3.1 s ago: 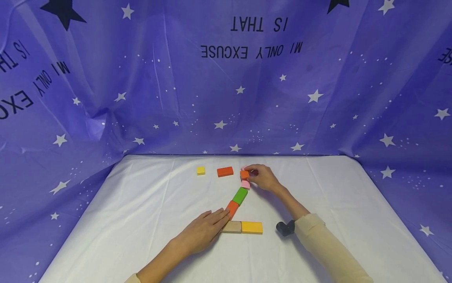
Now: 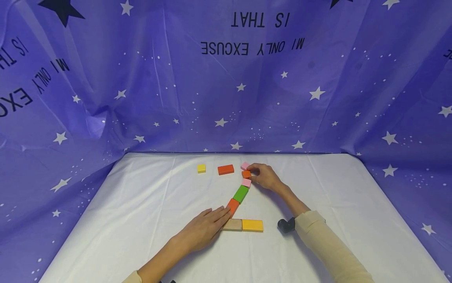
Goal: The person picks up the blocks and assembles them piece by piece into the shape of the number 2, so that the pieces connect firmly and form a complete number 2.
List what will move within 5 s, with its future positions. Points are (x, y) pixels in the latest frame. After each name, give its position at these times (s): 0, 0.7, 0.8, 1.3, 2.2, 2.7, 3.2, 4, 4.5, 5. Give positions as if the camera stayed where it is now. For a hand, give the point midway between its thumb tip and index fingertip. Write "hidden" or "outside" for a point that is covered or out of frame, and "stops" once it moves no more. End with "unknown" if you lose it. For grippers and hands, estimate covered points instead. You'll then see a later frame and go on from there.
right hand: (247, 175) (248, 175) (248, 175) (250, 172) (246, 166) stops

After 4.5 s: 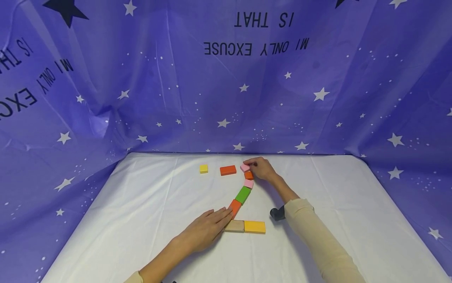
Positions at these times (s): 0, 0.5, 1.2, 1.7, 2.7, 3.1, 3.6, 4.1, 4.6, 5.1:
right hand: (247, 165) (247, 165) (248, 162) (253, 163) (244, 174) unknown

